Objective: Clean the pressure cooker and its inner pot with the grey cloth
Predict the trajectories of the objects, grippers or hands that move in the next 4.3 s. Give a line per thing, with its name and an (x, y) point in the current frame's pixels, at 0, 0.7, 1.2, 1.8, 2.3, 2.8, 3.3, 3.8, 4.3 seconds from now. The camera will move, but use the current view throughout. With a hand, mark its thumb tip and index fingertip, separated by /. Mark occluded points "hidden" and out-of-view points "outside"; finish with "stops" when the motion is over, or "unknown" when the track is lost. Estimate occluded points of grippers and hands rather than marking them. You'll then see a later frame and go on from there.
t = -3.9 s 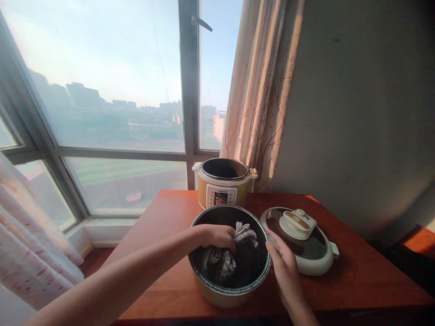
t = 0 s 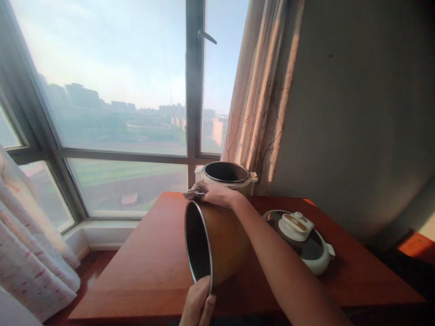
gold inner pot with dark interior: (216, 243) (216, 242) (209, 229) (209, 244) (204, 236) (202, 245) (200, 219) (207, 242) (206, 238)
grey cloth: (197, 191) (206, 197) (222, 246) (214, 222) (197, 195) (205, 216) (213, 251) (201, 196) (197, 193)
right hand: (198, 201)/(198, 198) (208, 206)/(205, 199) (215, 284)/(208, 257) (209, 247)/(202, 215) (193, 202)/(191, 198) (202, 242)/(194, 210) (204, 287)/(199, 255) (197, 202)/(195, 200) (194, 198)/(195, 197)

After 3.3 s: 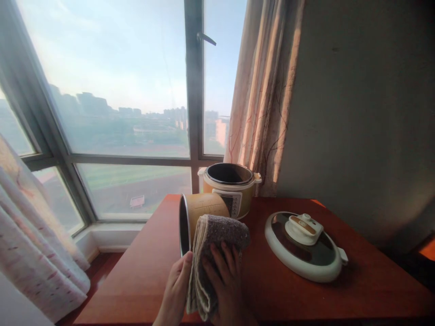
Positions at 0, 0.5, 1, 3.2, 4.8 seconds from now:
gold inner pot with dark interior: (203, 222) (210, 246) (210, 242) (204, 254) (204, 224)
grey cloth: (216, 255) (202, 199) (199, 195) (209, 229) (212, 267)
left hand: (193, 256)/(202, 264) (191, 257)/(197, 256) (189, 287)/(196, 277) (190, 273)/(197, 284) (183, 274)/(194, 281)
right hand: (207, 294)/(201, 260) (199, 205)/(197, 203) (196, 201)/(197, 200) (200, 256)/(194, 220) (202, 302)/(195, 280)

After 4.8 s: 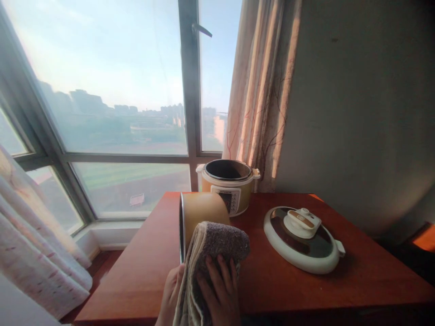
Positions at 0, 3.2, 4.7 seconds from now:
grey cloth: (212, 263) (193, 191) (211, 252)
right hand: (202, 296)/(195, 275) (191, 197)/(192, 197) (200, 303)/(193, 259)

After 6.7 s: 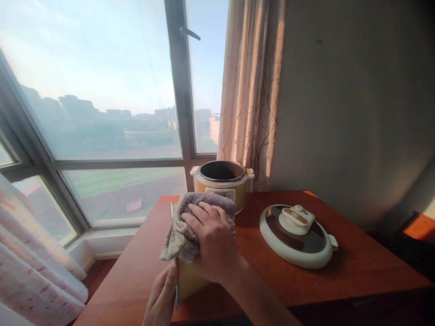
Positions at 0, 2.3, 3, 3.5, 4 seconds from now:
gold inner pot with dark interior: (194, 267) hidden (193, 254) (191, 221) (200, 256)
grey cloth: (197, 222) (189, 199) (200, 222) (208, 252) (197, 207)
right hand: (185, 247)/(180, 219) (185, 202)/(189, 199) (193, 254)/(187, 216) (202, 295)/(194, 258) (189, 219)/(182, 208)

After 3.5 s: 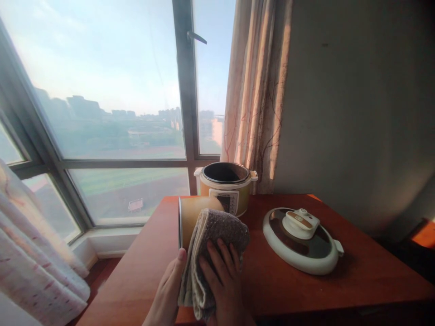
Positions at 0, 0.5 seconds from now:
gold inner pot with dark interior: (196, 222) (204, 257)
grey cloth: (213, 254) (203, 208)
right hand: (206, 297)/(198, 260) (194, 220)/(188, 209)

